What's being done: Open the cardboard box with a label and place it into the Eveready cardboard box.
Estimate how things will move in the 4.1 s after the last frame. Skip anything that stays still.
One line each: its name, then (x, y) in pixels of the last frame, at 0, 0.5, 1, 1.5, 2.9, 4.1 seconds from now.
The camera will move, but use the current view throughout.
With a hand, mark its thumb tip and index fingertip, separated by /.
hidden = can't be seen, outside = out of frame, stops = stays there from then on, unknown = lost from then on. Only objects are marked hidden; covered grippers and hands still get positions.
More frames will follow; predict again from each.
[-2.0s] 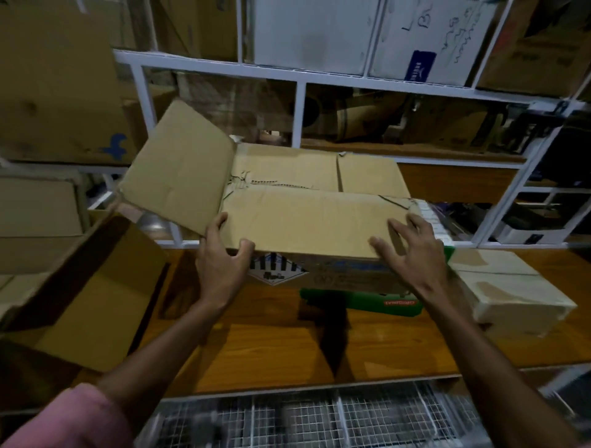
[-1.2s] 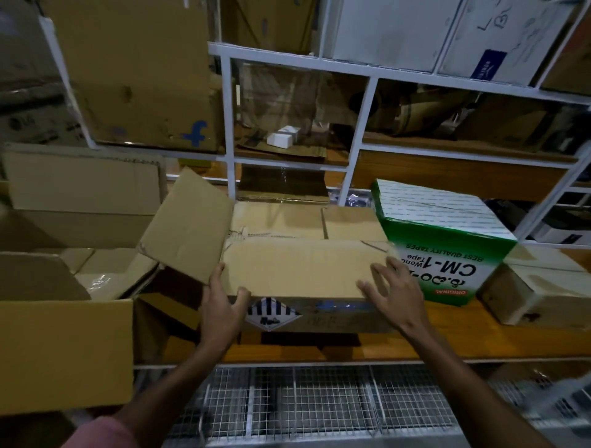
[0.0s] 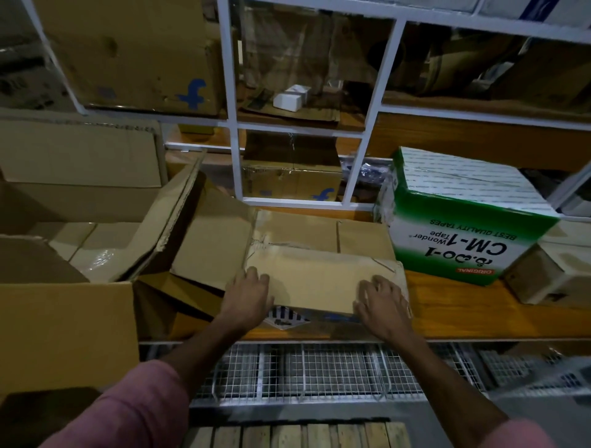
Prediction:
brown cardboard box with striped label: (319, 268) (317, 261) (315, 269) (303, 289) (303, 292) (306, 274)
left hand: (273, 292)/(264, 278) (305, 267)/(296, 245) (308, 297)/(301, 296) (285, 336)/(290, 316) (289, 305)/(275, 284) (303, 245)/(290, 220)
right hand: (357, 302)/(363, 288) (331, 259)/(338, 253) (322, 307)/(321, 297) (314, 337)/(309, 320) (343, 301)/(357, 278) (316, 245)/(322, 221)

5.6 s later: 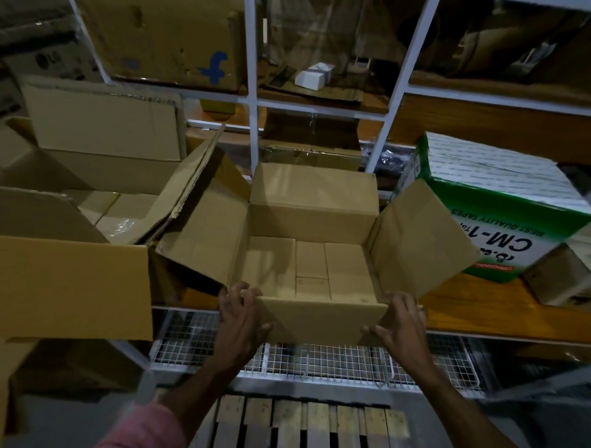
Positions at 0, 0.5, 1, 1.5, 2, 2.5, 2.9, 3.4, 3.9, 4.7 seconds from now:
brown cardboard box with striped label: (312, 263) (335, 216) (315, 111) (216, 74) (107, 76) (118, 133) (137, 154) (140, 166) (140, 177) (131, 199)
left hand: (275, 329)/(259, 295) (290, 296)/(270, 246) (239, 215)/(221, 97) (103, 170)/outside outside outside outside outside outside outside
right hand: (365, 328)/(382, 297) (415, 305)/(442, 272) (426, 190)/(475, 142) (282, 125)/(325, 64) (47, 100)/(76, 51) (37, 147)/(66, 113) (62, 161)/(90, 130) (53, 131)/(100, 146) (61, 153)/(106, 171) (45, 197)/(77, 205)

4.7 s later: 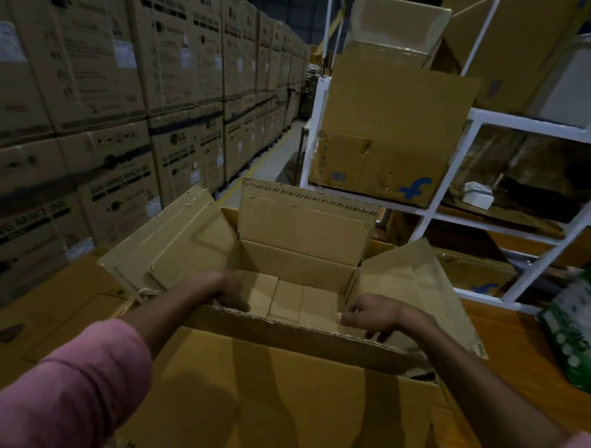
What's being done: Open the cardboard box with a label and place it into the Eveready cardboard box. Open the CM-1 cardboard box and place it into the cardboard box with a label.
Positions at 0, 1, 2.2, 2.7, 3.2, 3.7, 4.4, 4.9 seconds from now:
brown cardboard box with striped label: (291, 286) (304, 279) stops
green and white CM-1 tape box: (570, 333) (570, 333) (570, 333) outside outside outside outside outside
left hand: (249, 306)/(228, 305) (505, 320)/(496, 261) outside outside outside outside outside outside
right hand: (335, 314)/(344, 320) (520, 299)/(542, 261) outside outside outside outside outside outside

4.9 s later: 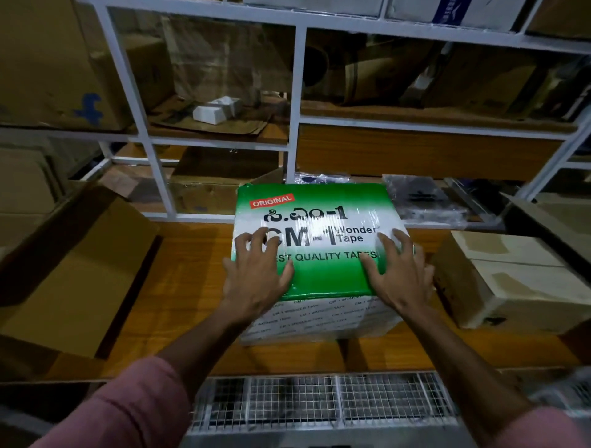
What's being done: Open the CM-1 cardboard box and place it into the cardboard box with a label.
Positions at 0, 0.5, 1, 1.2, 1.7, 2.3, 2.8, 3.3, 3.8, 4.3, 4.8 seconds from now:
green and white CM-1 tape box: (319, 263) (288, 257) (274, 253) (275, 254) (279, 252) (283, 251) (287, 254) (288, 253) (279, 259) stops
left hand: (292, 261)/(277, 241) (243, 321)/(238, 282) (260, 282)/(254, 261) (282, 270)/(278, 236) (277, 244)/(259, 241) (215, 232)/(198, 231) (195, 234)/(200, 224) (210, 224)/(201, 210) (227, 209)/(214, 219) (239, 263)/(236, 265) (253, 255)/(233, 269)
right hand: (363, 255)/(380, 236) (326, 309)/(338, 285) (330, 257)/(332, 251) (291, 228)/(289, 224) (286, 230)/(287, 224) (287, 231)/(287, 224) (286, 230)/(286, 221) (258, 211)/(273, 206) (273, 227)/(276, 227) (251, 266)/(253, 251) (308, 233)/(340, 208)

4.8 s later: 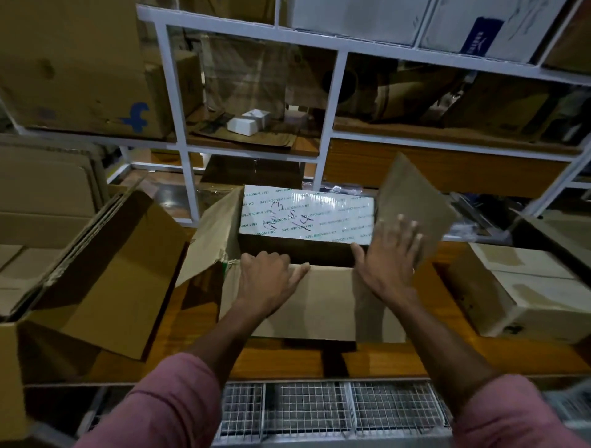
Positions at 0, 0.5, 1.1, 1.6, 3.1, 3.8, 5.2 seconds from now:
green and white CM-1 tape box: (309, 263) (308, 266) (319, 293) (315, 288) (304, 270) (318, 288) (311, 272)
left hand: (306, 261)/(283, 274) (306, 269)/(285, 273) (311, 297)/(289, 310) (309, 277)/(295, 280) (289, 224)/(284, 195) (305, 312)/(293, 299) (270, 312)/(259, 242)
right hand: (354, 242)/(382, 219) (395, 262)/(397, 249) (409, 276)/(407, 263) (315, 293)/(313, 282) (319, 220)/(320, 200) (347, 320)/(344, 302) (354, 313)/(379, 255)

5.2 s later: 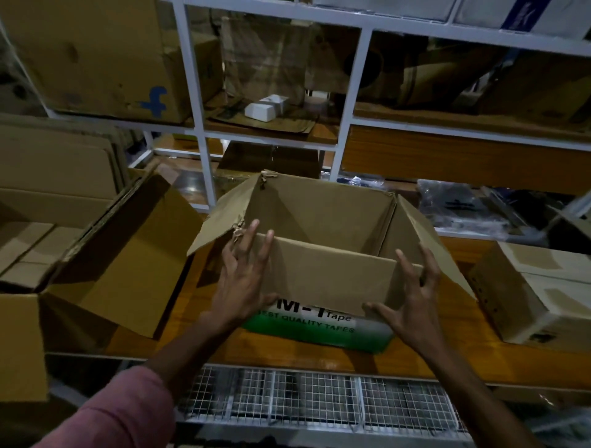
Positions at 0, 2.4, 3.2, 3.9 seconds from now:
green and white CM-1 tape box: (321, 263) outside outside outside
left hand: (278, 301)/(268, 230) outside outside outside
right hand: (365, 308)/(394, 250) outside outside outside

